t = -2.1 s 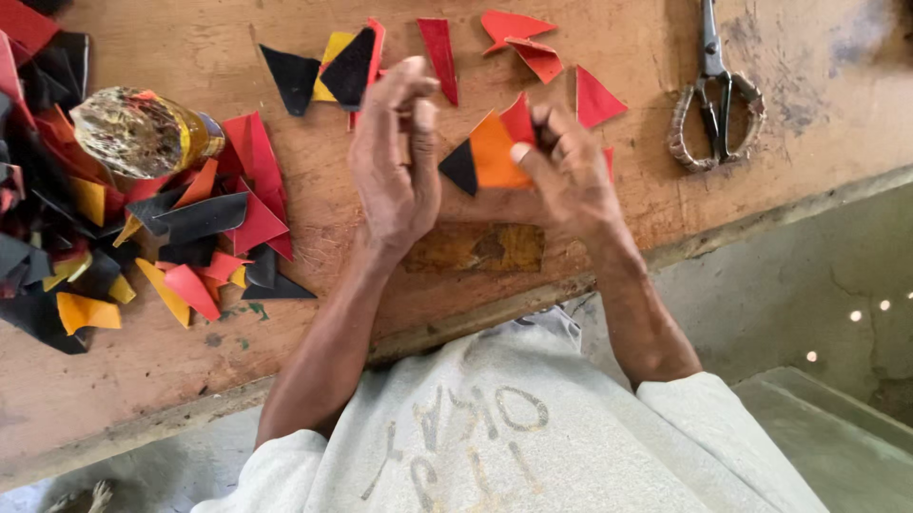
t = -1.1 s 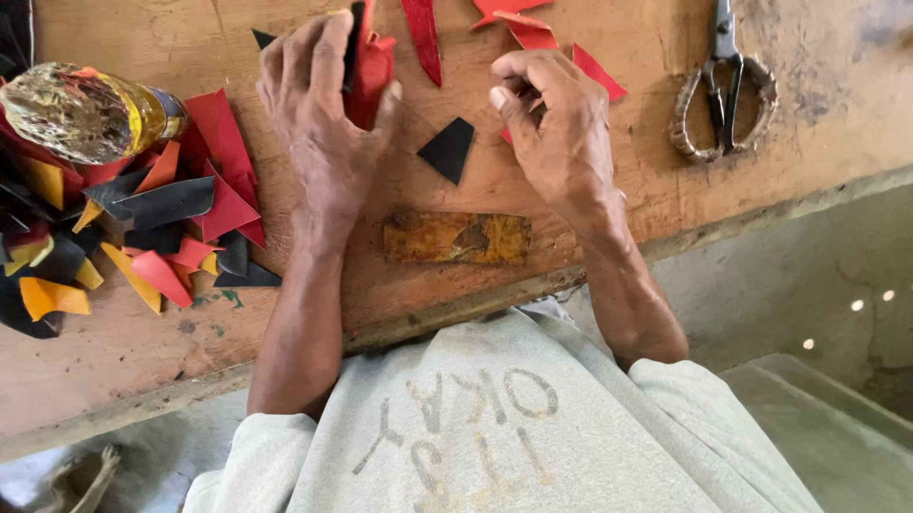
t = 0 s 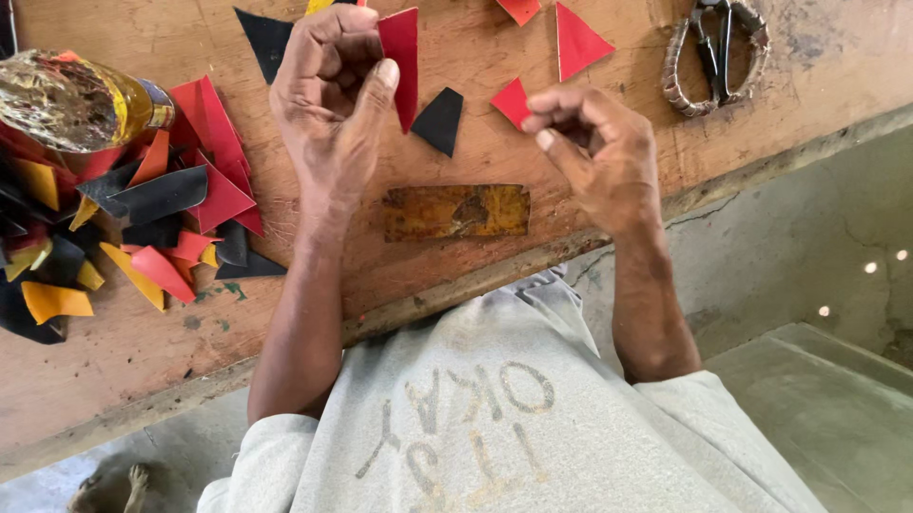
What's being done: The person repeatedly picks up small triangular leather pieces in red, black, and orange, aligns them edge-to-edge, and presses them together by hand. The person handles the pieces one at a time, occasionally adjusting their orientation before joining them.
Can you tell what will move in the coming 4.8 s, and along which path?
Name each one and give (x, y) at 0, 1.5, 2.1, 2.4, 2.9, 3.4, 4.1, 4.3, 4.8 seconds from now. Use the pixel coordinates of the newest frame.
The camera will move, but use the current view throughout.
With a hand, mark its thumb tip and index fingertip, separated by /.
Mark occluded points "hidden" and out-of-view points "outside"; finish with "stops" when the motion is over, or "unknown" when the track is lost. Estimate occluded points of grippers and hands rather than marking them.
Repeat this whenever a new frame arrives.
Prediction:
dark red tapered leather piece: (402, 57) (455, 47) (459, 68) (464, 78) (466, 82) (456, 79) (458, 81) (458, 81) (453, 94)
orange-red notched leather piece: (509, 30) (509, 30) (509, 30) (509, 30) (509, 30) (506, 45) (485, 72) (486, 71) (505, 59)
small creased orange-red leather piece: (519, 9) (507, 89) (545, 12) (534, 2) stops
left hand: (389, 69)/(367, 32) (440, 109)/(435, 34) (455, 107)/(449, 52) (455, 106)/(452, 60) (464, 117)/(449, 73) (456, 111)/(437, 67) (459, 115)/(441, 70) (459, 112)/(439, 67) (445, 97)/(421, 77)
right hand: (537, 126)/(534, 102) (524, 83)/(513, 25) (566, 15)/outside unknown

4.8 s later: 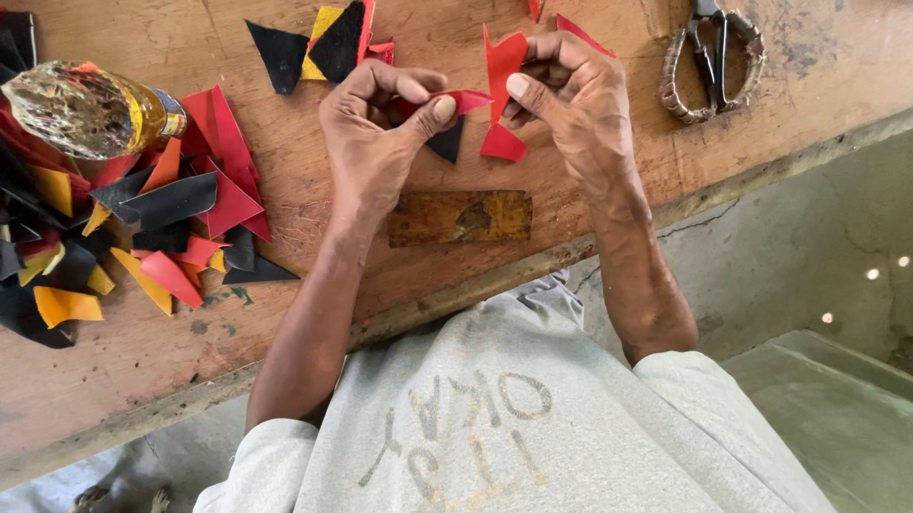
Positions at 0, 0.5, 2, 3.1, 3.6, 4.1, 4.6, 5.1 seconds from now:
dark red tapered leather piece: (454, 101) (446, 107) (455, 95) (454, 102) (453, 96) (453, 94) (447, 89) (447, 84)
orange-red notched leather piece: (502, 66) (474, 80) (481, 78) (493, 67) (469, 77) (469, 77) (467, 70) (458, 69)
left hand: (447, 104)/(424, 85) (440, 96)/(428, 76) (463, 116)/(449, 64) (461, 115)/(451, 72) (458, 114)/(449, 59) (459, 113)/(450, 59) (453, 109)/(441, 56) (455, 110)/(440, 52)
right hand: (511, 81)/(509, 54) (487, 98)/(492, 67) (488, 97)/(492, 70) (508, 85)/(514, 56) (480, 104)/(488, 63) stops

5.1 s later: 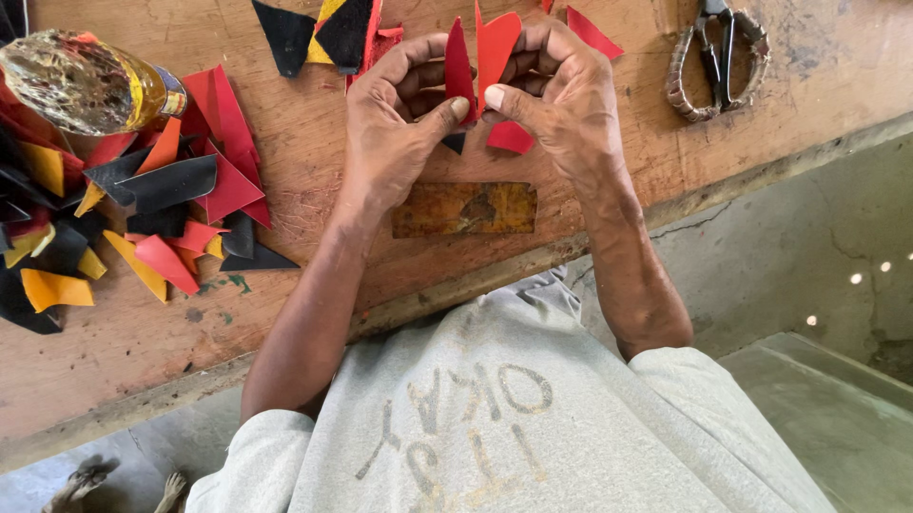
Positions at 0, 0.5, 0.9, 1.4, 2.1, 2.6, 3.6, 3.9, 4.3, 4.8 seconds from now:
left hand: (466, 99)/(452, 37) (469, 100)/(454, 40) (466, 95)/(451, 35) (468, 94)/(449, 32) (472, 101)/(450, 35) (472, 104)/(453, 35) (464, 99)/(431, 23) (466, 98)/(434, 27) (466, 95)/(445, 35) (463, 92)/(455, 49)
right hand: (487, 93)/(499, 51) (487, 98)/(495, 54) (487, 95)/(497, 49) (486, 94)/(496, 49) (483, 89)/(497, 49) (491, 89)/(491, 38) (475, 93)/(489, 58) (475, 99)/(488, 62) (494, 99)/(491, 71) (487, 90)/(497, 69)

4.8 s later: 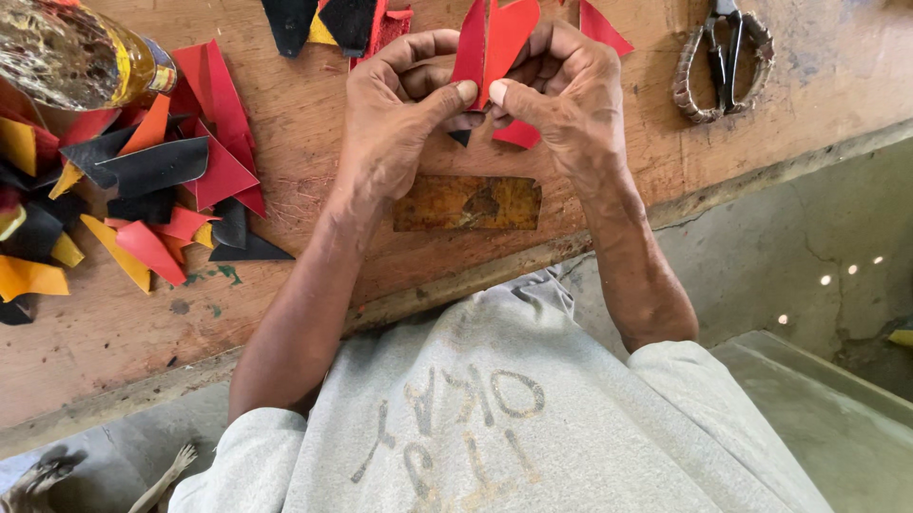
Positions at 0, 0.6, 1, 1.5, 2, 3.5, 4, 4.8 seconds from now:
dark red tapered leather piece: (469, 53) (468, 53) (473, 62) (465, 81) (466, 83) (465, 87) (459, 96) (465, 102)
orange-red notched leather piece: (506, 34) (502, 35) (507, 46) (497, 60) (497, 64) (495, 63) (488, 70) (493, 71)
left hand: (470, 83)/(463, 39) (473, 84)/(466, 40) (486, 97)/(476, 47) (471, 83)/(471, 50) (475, 90)/(473, 46) (466, 79)/(460, 45) (466, 79)/(463, 51) (469, 81)/(465, 57)
right hand: (495, 83)/(506, 62) (492, 82)/(503, 65) (513, 86)/(505, 47) (493, 91)/(496, 61) (492, 91)/(496, 73) (491, 71)/(491, 56) (484, 80)/(485, 66) (488, 75)/(491, 54)

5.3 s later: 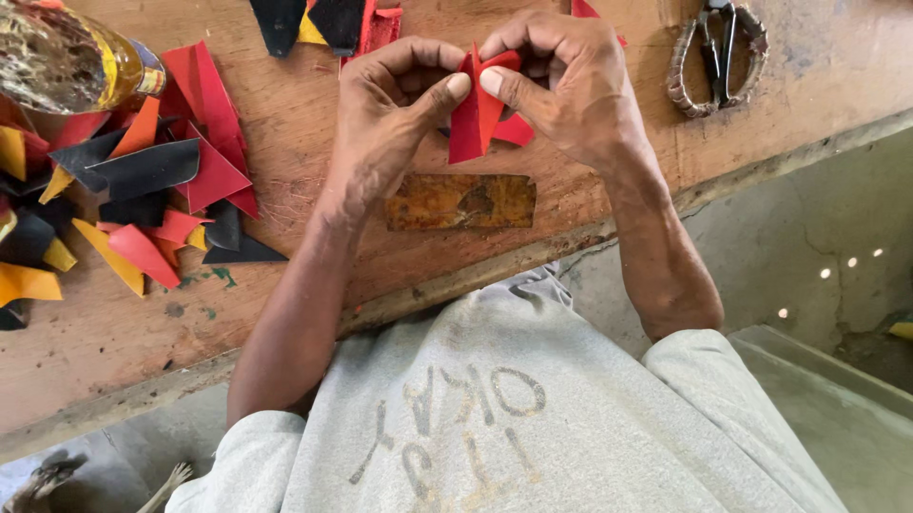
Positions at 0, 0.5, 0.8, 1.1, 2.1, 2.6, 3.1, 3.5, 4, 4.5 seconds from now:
dark red tapered leather piece: (464, 111) (462, 107) (462, 110) (463, 110) (472, 127) (476, 68) (468, 62) (465, 51) (470, 41) (466, 51)
orange-red notched leather piece: (491, 86) (487, 81) (487, 87) (489, 84) (492, 102) (504, 59) (499, 46) (498, 36) (504, 28) (492, 33)
left hand: (464, 81)/(462, 64) (461, 79)/(461, 63) (466, 78)/(466, 62) (458, 70)/(463, 61) (461, 79)/(464, 79) (475, 91)/(464, 27) (464, 89)/(468, 63) (465, 81)/(460, 43) (464, 75)/(468, 46) (492, 88)/(471, 49)
right hand: (484, 76)/(489, 60) (481, 71)/(487, 54) (480, 74)/(486, 60) (480, 68)/(487, 52) (481, 72)/(483, 70) (493, 54)/(495, 32) (484, 79)/(489, 59) (480, 93)/(487, 58) (483, 88)/(484, 45) (490, 29)/(500, 48)

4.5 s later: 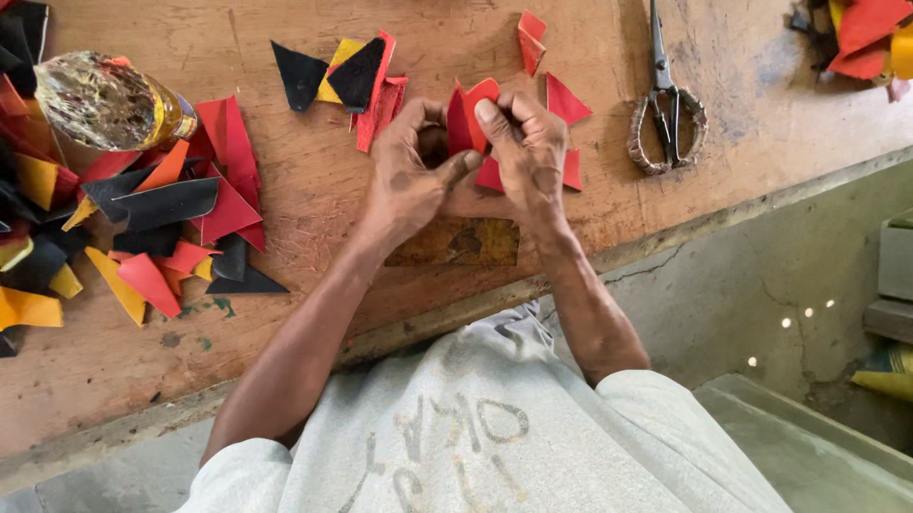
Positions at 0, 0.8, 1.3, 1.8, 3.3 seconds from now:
dark red tapered leather piece: (458, 121) (463, 148) (460, 143) (449, 162) (455, 166)
orange-red notched leather piece: (479, 108) (477, 117) (469, 109) (462, 126) (463, 125)
left hand: (479, 150)/(463, 119) (459, 128)/(463, 126) (454, 125)/(456, 119) (450, 119)/(442, 89) (455, 128)/(436, 77)
right hand: (478, 105)/(485, 119) (481, 132)/(478, 122) (481, 153)/(481, 138) (465, 172)/(468, 169) (466, 163)/(465, 158)

